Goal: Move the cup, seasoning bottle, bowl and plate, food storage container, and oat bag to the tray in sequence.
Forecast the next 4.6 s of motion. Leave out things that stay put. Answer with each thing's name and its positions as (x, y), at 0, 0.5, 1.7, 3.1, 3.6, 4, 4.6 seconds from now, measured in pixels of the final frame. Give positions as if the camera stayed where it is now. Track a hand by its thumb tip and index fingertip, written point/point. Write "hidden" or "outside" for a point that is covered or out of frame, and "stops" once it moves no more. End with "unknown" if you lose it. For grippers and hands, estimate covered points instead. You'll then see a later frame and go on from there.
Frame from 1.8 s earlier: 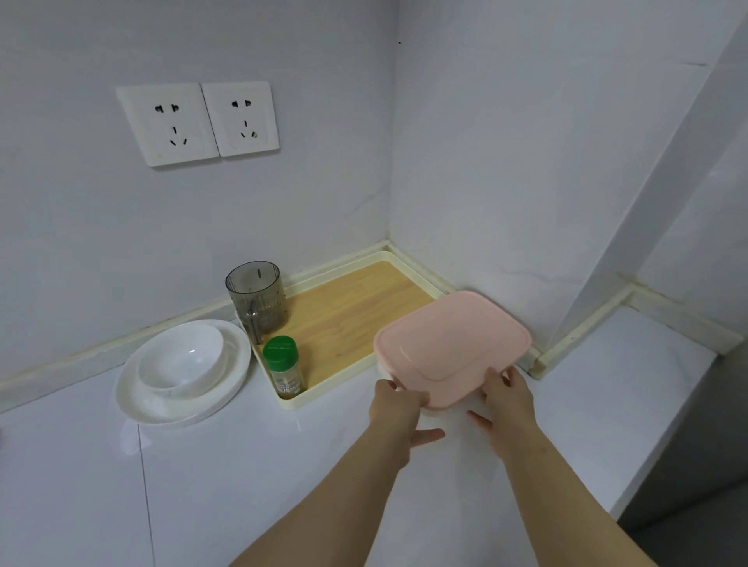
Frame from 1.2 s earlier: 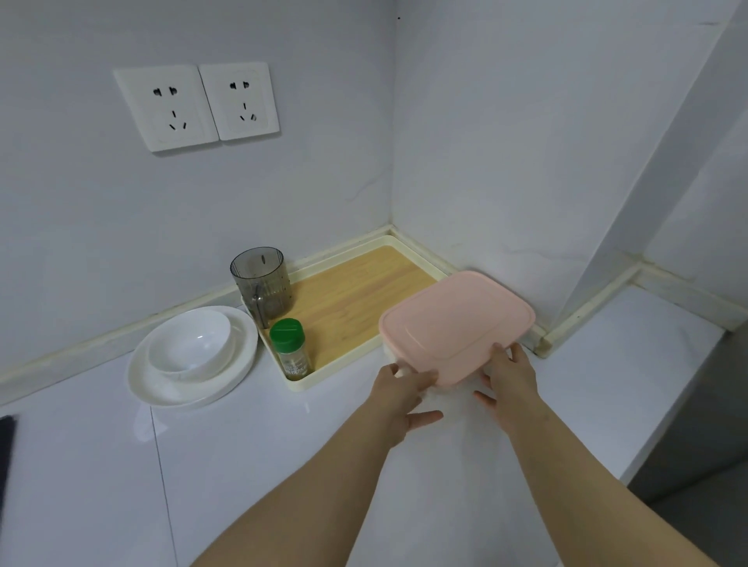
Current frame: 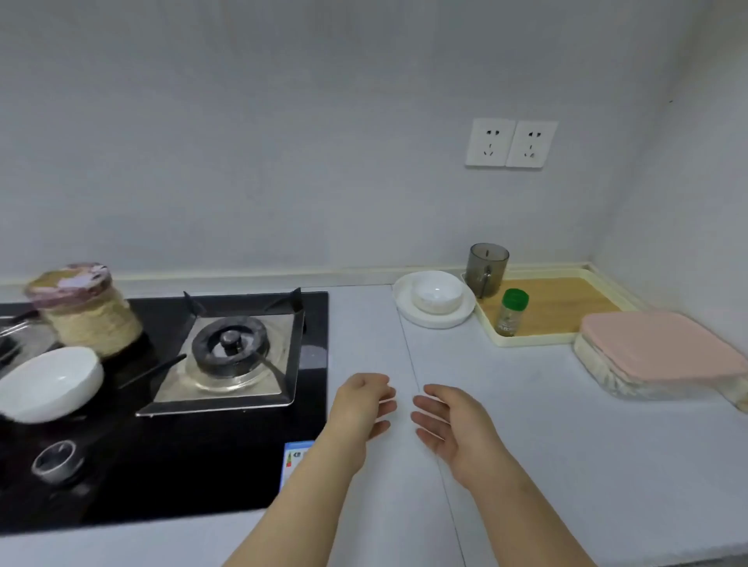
left hand: (383, 382)/(390, 380) outside unknown
right hand: (429, 390)/(419, 390) outside unknown

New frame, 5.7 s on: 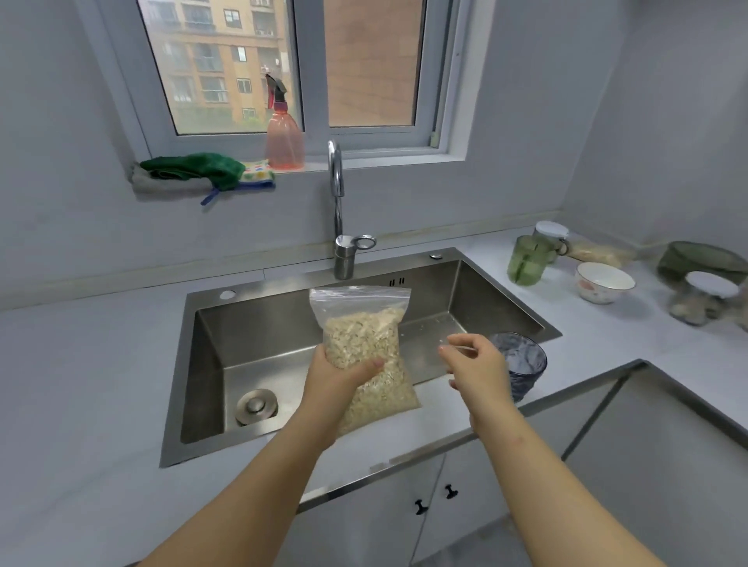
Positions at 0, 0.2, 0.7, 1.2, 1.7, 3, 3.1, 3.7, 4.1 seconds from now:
clear zip bag of oats: (366, 354) (410, 347) (439, 342) (444, 324) (677, 388) hidden hidden hidden hidden
gray textured glass cup: (520, 364) (501, 368) (490, 366) (498, 368) (743, 518) hidden hidden hidden hidden
left hand: (382, 360)/(355, 341) (429, 350)/(393, 338) (453, 346)/(413, 337) (457, 334)/(430, 321) (694, 411)/(651, 381) unknown
right hand: (439, 344)/(443, 338) (505, 336)/(514, 326) (481, 359)/(508, 320) (495, 356)/(513, 321) (747, 486)/outside unknown

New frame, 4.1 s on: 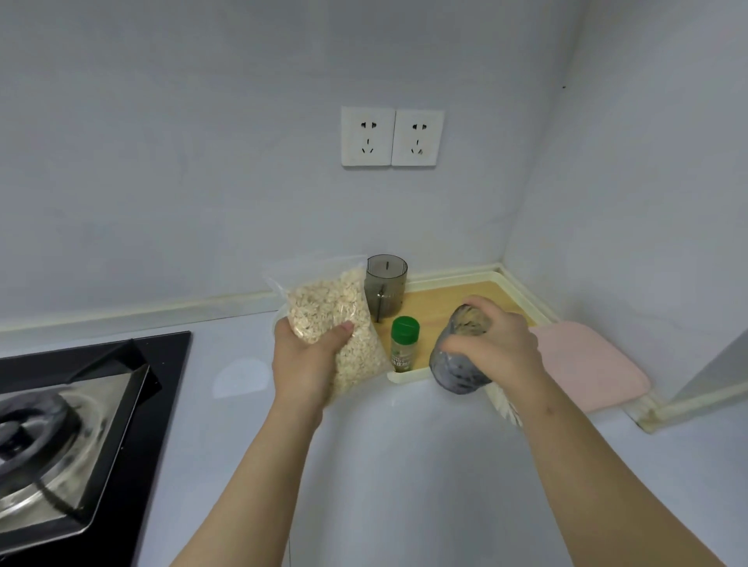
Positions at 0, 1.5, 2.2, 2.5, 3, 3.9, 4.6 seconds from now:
clear zip bag of oats: (334, 327) (335, 294) (331, 275) (359, 244) (415, 223) (517, 256) (518, 268)
gray textured glass cup: (462, 351) (400, 303) stops
left hand: (351, 321)/(321, 311) (345, 301)/(317, 291) (341, 282)/(311, 272) (367, 255)/(339, 241) (420, 231)/(398, 218) (482, 240)/(478, 247) (478, 261)/(477, 266)
right hand: (443, 343)/(454, 294) (390, 307)/(396, 284) (419, 260)/(420, 256) (391, 231)/(386, 235) (422, 213)/(418, 218) (527, 257)/(532, 264) (522, 273)/(530, 277)

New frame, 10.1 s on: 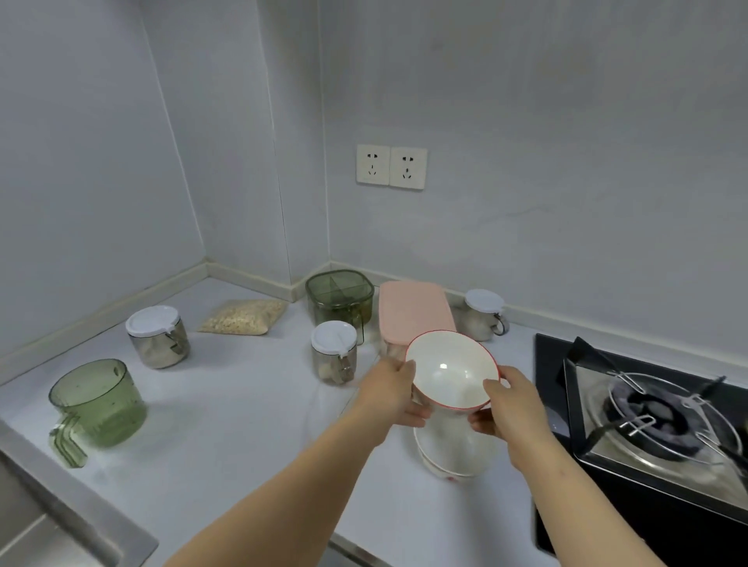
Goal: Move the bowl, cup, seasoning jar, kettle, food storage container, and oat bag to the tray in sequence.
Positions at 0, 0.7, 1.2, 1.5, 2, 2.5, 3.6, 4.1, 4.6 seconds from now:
white bowl with red rim: (451, 371) (460, 422) (456, 428) (455, 429) (473, 411) (514, 431) (470, 480) (501, 492) (695, 559)
white bowl with orange pattern: (452, 449) (452, 449) (452, 449) (452, 449) (448, 456) (418, 410) (473, 436) (509, 444) (702, 497)
left hand: (408, 362)/(418, 374) (411, 403)/(418, 423) (416, 412)/(414, 407) (418, 424)/(422, 399) (411, 405)/(422, 419) (386, 419)/(388, 401) (438, 431)/(438, 408) (467, 431)/(472, 417) (653, 467)/(650, 461)
right hand: (491, 385)/(482, 366) (505, 440)/(486, 404) (500, 447)/(484, 411) (495, 452)/(479, 420) (517, 420)/(506, 422) (564, 458)/(557, 448) (515, 452)/(496, 441) (559, 477)/(545, 463) outside

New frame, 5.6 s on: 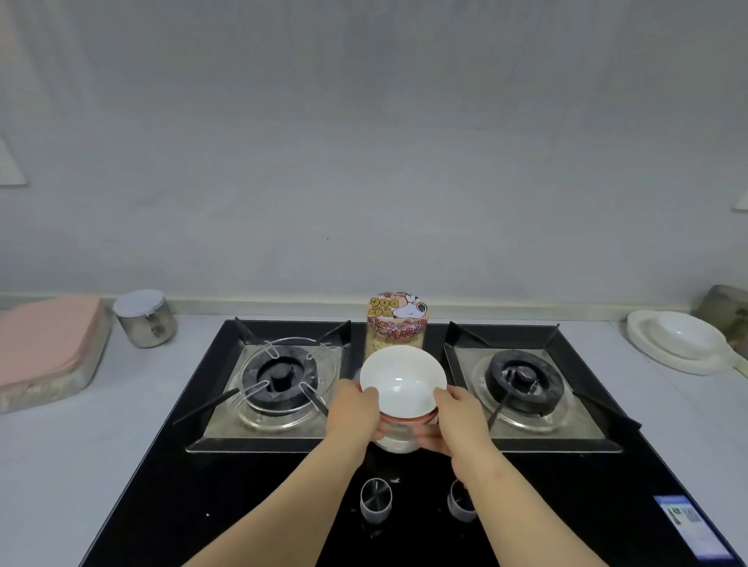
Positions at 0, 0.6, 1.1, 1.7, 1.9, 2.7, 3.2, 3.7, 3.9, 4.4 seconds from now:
white bowl with red rim: (404, 421) (398, 428) (397, 430) (446, 425) (501, 410) (708, 414) outside (743, 315) (722, 314) (699, 336)
white bowl with orange pattern: (402, 381) (399, 391) (401, 392) (454, 383) (512, 366) (709, 366) outside (740, 283) (718, 284) (692, 308)
plain white bowl: (399, 443) (399, 443) (398, 445) (444, 439) (495, 421) (692, 425) (747, 378) (734, 324) (713, 323) (689, 346)
left hand: (366, 389)/(367, 386) (366, 396)/(365, 393) (368, 392)/(369, 385) (420, 373)/(418, 361) (474, 356)/(476, 347) (669, 360)/(656, 353) (732, 322)/(725, 318) (726, 276)/(715, 280) (703, 276)/(696, 281) (676, 300)/(672, 303)
right hand: (436, 391)/(431, 385) (429, 402)/(428, 404) (422, 400)/(419, 400) (474, 403)/(472, 391) (529, 392)/(530, 372) (747, 384)/(724, 378) outside outside/(743, 290) (740, 290)/(721, 291) (718, 314)/(701, 315)

